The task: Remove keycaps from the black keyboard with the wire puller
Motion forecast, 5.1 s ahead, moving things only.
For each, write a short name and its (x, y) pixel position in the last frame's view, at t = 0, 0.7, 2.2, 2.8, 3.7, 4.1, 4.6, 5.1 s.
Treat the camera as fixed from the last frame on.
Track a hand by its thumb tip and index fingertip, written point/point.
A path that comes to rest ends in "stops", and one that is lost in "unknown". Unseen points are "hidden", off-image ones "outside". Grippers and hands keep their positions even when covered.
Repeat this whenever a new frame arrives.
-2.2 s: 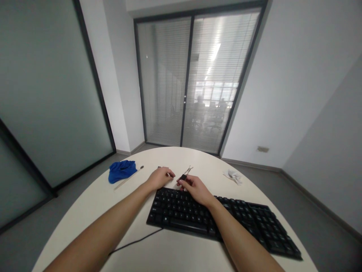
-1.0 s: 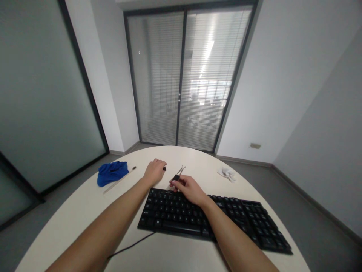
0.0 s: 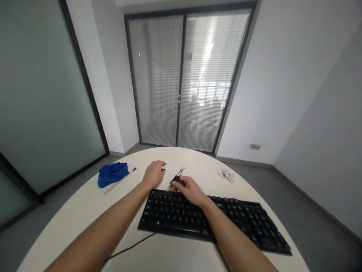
left hand: (163, 170)/(165, 167) (167, 186)/(168, 189) (169, 193)/(173, 190) (172, 194)/(174, 190) (172, 189)/(175, 186) (171, 188)/(175, 188) (172, 190)/(173, 186) (171, 186)/(174, 190)

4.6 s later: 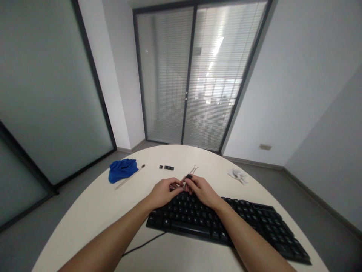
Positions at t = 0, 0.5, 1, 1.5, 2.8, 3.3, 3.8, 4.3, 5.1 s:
wire keycap puller: (189, 177) (189, 177) (190, 177) (192, 175) (195, 177) (195, 178) (196, 178) (196, 179) (203, 172)
black keycap: hidden (182, 184) (180, 184) (180, 180) (171, 182) (173, 183) (174, 182) (175, 183) (179, 179)
left hand: (182, 189)/(184, 186) (182, 186)/(185, 189) (181, 186)/(184, 185) (179, 182)/(183, 179) (170, 181)/(173, 179) (173, 184)/(171, 178) (174, 183)/(174, 181) (174, 180)/(175, 177) (178, 179)/(178, 181)
right hand: (185, 179)/(184, 187) (185, 180)/(184, 189) (187, 178)/(184, 189) (188, 176)/(185, 187) (192, 181)/(194, 189) (192, 183)/(194, 191) (194, 183)/(196, 191) (193, 183)/(196, 191) (200, 172)/(199, 177)

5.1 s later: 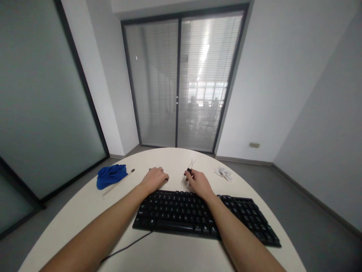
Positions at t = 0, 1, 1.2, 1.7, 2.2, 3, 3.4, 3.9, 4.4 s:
wire keycap puller: (189, 172) (187, 173) (188, 173) (188, 173) (179, 178) (179, 176) (178, 179) stops
black keycap: (166, 180) (166, 171) stops
left hand: (166, 180)/(167, 182) (165, 172)/(168, 169) (166, 172)/(167, 171) (168, 172)/(169, 170) (170, 187)/(173, 191) (172, 187)/(173, 193) (172, 187)/(172, 192) (171, 188)/(173, 192) (177, 193)/(177, 194)
right hand: (186, 172)/(186, 177) (185, 174)/(186, 181) (185, 174)/(186, 182) (185, 174)/(185, 181) (176, 182)/(179, 189) (175, 178)/(176, 187) (175, 182)/(177, 190) (174, 183)/(174, 189) (174, 179)/(174, 190)

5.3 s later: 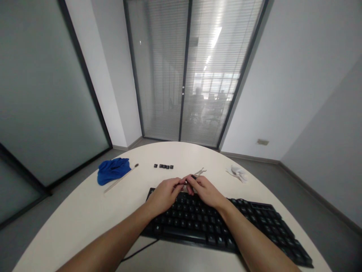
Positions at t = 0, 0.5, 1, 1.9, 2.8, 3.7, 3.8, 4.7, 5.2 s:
wire keycap puller: (193, 177) (195, 175) (194, 178) (194, 176) (196, 182) (196, 183) (196, 182) (197, 180) (200, 183)
black keycap: (184, 184) (182, 183) (182, 184) (175, 179) (176, 174) (177, 168) stops
left hand: (184, 185)/(188, 188) (185, 187)/(188, 185) (185, 187)/(187, 189) (175, 181)/(178, 178) (175, 174)/(178, 173) (177, 167)/(180, 167) (177, 167)/(179, 166) (183, 194)/(187, 193) (185, 203)/(183, 196)
right hand: (187, 176)/(189, 194) (188, 175)/(182, 180) (186, 182)/(181, 184) (187, 178)/(184, 180) (191, 189)/(192, 194) (191, 190)/(191, 193) (191, 189)/(191, 193) (191, 184)/(189, 188) (196, 181)/(195, 181)

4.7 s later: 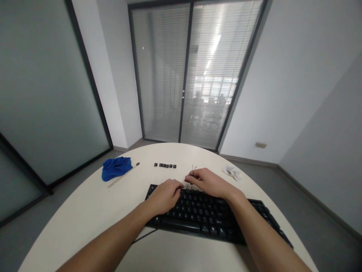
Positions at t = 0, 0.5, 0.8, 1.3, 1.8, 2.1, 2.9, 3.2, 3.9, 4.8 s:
wire keycap puller: (193, 176) (196, 179) (190, 180) (185, 182) (185, 182) (185, 178) (185, 177) (187, 176) (188, 174) (189, 174)
black keyboard: (212, 215) (206, 215) stops
black keycap: hidden hidden hidden hidden hidden hidden hidden hidden (181, 185) (174, 181)
left hand: (180, 190)/(184, 189) (182, 197)/(181, 191) (181, 196)/(179, 190) (181, 197)/(180, 188) (181, 197)/(181, 188) (181, 197)/(180, 190) (181, 196)/(184, 189) (182, 193)/(185, 188) (181, 186)/(186, 184) (174, 181)/(179, 181)
right hand: (187, 179)/(186, 183) (192, 177)/(191, 178) (188, 177)/(186, 177) (182, 179)/(180, 178) (182, 177)/(179, 171) (184, 172)/(185, 169) (182, 179)/(183, 182) (183, 180)/(184, 184) (184, 176)/(183, 181) (184, 176)/(184, 181)

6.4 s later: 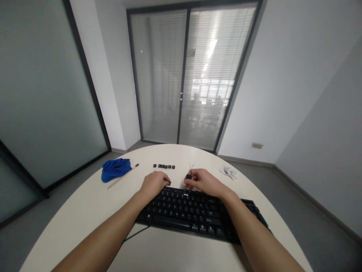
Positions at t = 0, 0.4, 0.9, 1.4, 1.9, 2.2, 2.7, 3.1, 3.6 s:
wire keycap puller: (189, 177) (195, 177) (195, 176) (193, 175) (187, 178) (186, 179) (185, 183) (190, 182) (193, 176)
black keycap: (169, 183) (178, 176) (178, 167) stops
left hand: (168, 183)/(169, 183) (178, 176)/(179, 176) (178, 168)/(178, 169) (177, 168)/(178, 168) (180, 175)/(183, 176) (181, 185)/(184, 189) (180, 190)/(182, 196) (183, 192)/(189, 191) (183, 190)/(188, 192)
right hand: (184, 182)/(186, 184) (192, 182)/(197, 185) (193, 182)/(197, 184) (190, 180)/(192, 181) (184, 183)/(186, 182) (184, 185)/(187, 185) (182, 188)/(185, 187) (184, 187)/(185, 187) (189, 179)/(189, 181)

